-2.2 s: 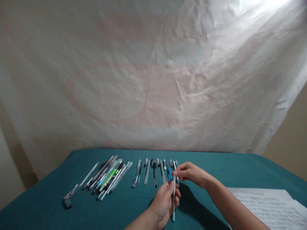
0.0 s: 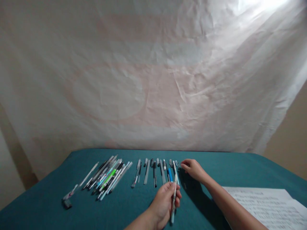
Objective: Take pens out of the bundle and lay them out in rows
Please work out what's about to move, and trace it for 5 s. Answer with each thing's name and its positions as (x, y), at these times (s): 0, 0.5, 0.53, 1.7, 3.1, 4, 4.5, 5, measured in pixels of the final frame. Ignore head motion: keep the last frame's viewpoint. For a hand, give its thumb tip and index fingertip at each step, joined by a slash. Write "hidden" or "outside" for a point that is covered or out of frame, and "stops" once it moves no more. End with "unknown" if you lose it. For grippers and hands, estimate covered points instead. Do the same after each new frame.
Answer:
white pen barrel: (174, 199) (176, 186) (177, 181) (185, 173) stops
bright green pen: (108, 179) (108, 179) (108, 179) (108, 179) hidden (167, 189) (187, 196) (187, 198)
gray pen grip section: hidden hidden hidden hidden hidden (168, 167) (188, 177) (189, 180)
left hand: (174, 182)/(178, 188) (174, 181)/(179, 187) (173, 181)/(179, 188) (172, 179)/(179, 188) (116, 170)/(117, 169) (169, 171)/(171, 174) (188, 185)/(187, 192) (187, 188)/(188, 196)
right hand: (181, 165)/(180, 167) (178, 165)/(178, 171) (179, 163)/(179, 168) (185, 163)/(184, 163) (185, 164)/(183, 164) (182, 157)/(179, 163) (187, 167)/(191, 175) (189, 171)/(191, 177)

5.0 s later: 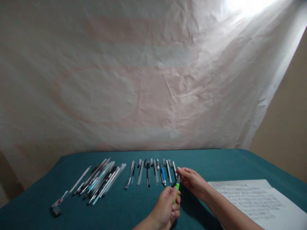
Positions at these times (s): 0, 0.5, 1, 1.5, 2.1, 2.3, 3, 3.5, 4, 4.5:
bright green pen: (176, 195) (176, 197) (176, 196) (176, 196) (175, 195) (175, 195) (175, 196) (176, 200) (177, 204) (176, 204)
gray pen grip section: (178, 178) (179, 178) (179, 176) (178, 176) (178, 175) (178, 175) (178, 175) (179, 172) (185, 165) (179, 168)
right hand: (179, 169)/(181, 175) (180, 169)/(176, 171) (180, 169)/(183, 176) (181, 168)/(177, 173) (180, 169)/(177, 175) (180, 171)/(178, 175) (179, 171)/(177, 173) (182, 167)/(178, 165) (188, 161)/(184, 158) (176, 161)/(178, 163)

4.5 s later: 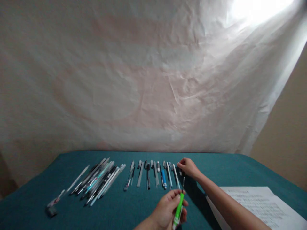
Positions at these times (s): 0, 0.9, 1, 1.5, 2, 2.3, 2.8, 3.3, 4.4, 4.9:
bright green pen: (179, 208) (177, 205) (178, 206) (180, 209) (179, 209) (179, 208) (178, 206) (179, 207) (183, 205) (184, 191)
thin ink refill of the green pen: (183, 185) (179, 185) (180, 185) (182, 184) (182, 184) (182, 184) (179, 182) (190, 178) hidden hidden
left hand: (181, 195)/(183, 193) (178, 191)/(180, 190) (178, 191)/(180, 191) (181, 194)/(183, 194) (181, 194)/(183, 194) (181, 194)/(182, 193) (180, 192)/(181, 190) (181, 193)/(182, 192) (178, 190)/(177, 187) (172, 185)/(171, 182)
right hand: (178, 164)/(180, 165) (179, 179)/(179, 184) (179, 178)/(179, 184) (184, 172)/(182, 170) (183, 174)/(182, 171) (183, 171)/(183, 172) (181, 175)/(181, 179) (186, 169)/(186, 173) (185, 181)/(187, 187) (183, 192)/(181, 186)

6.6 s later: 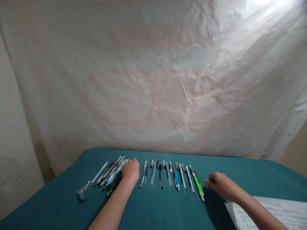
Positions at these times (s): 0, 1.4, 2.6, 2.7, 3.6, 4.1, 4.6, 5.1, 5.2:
translucent gray pen: hidden (188, 195) (194, 197) (194, 197) (200, 216) (203, 213) (196, 210) (193, 204) (193, 205)
clear pen cap: hidden (188, 175) (191, 179) (191, 179) hidden hidden (198, 163) (195, 163) (195, 163)
left hand: (136, 165)/(136, 164) (187, 184)/(190, 189) (192, 189)/(195, 187) (192, 189)/(196, 188) (195, 188)/(197, 196) (198, 187)/(200, 189) (193, 188)/(198, 192) stops
right hand: (206, 180)/(212, 187) (189, 177)/(183, 179) (191, 181)/(187, 185) (191, 181)/(187, 186) (193, 184)/(185, 191) (196, 182)/(188, 189) (197, 161)/(197, 163) stops

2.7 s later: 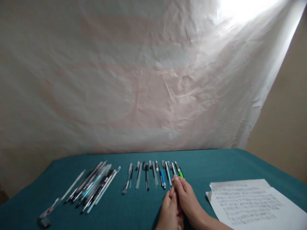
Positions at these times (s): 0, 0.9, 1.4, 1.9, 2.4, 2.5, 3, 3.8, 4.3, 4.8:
translucent gray pen: (177, 197) (180, 215) (183, 212) (179, 210) (176, 205) (176, 206) (179, 212) (181, 215) (173, 195) (166, 180)
clear pen cap: (175, 178) hidden hidden (182, 160) (179, 161) (180, 161) (182, 164) stops
handwritten paper sheets: (255, 204) (255, 204) (255, 204) (255, 204) (255, 204) (255, 204) (255, 204) outside (283, 221) (283, 221)
left hand: (176, 188)/(180, 186) (178, 187)/(181, 193) (181, 185)/(184, 186) (177, 187)/(182, 189) (178, 187)/(182, 189) (178, 187)/(182, 189) (178, 189)/(183, 191) (180, 190)/(184, 194) (169, 181)/(171, 181) (165, 179)/(169, 177)
right hand: (175, 180)/(172, 185) (176, 182)/(170, 191) (179, 181)/(173, 189) (181, 158)/(181, 160) (179, 159)/(181, 162) (180, 158)/(181, 161) (191, 173)/(191, 176) (217, 193)/(226, 204) (184, 192)/(185, 205) (181, 192)/(179, 204)

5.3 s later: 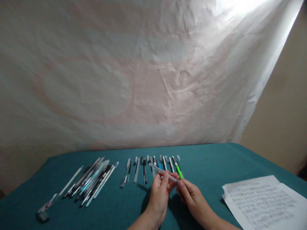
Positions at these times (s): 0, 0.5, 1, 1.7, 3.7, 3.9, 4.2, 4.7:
translucent gray pen: (165, 173) (164, 173) (165, 174) (164, 173) (171, 167) (171, 166) (171, 166) (176, 163)
right hand: (179, 184)/(178, 195) (179, 185)/(177, 191) (180, 185)/(180, 192) (180, 187)/(179, 192) (183, 181)/(180, 184) (184, 181)/(180, 183) (183, 180)/(179, 183) (185, 179)/(179, 176)

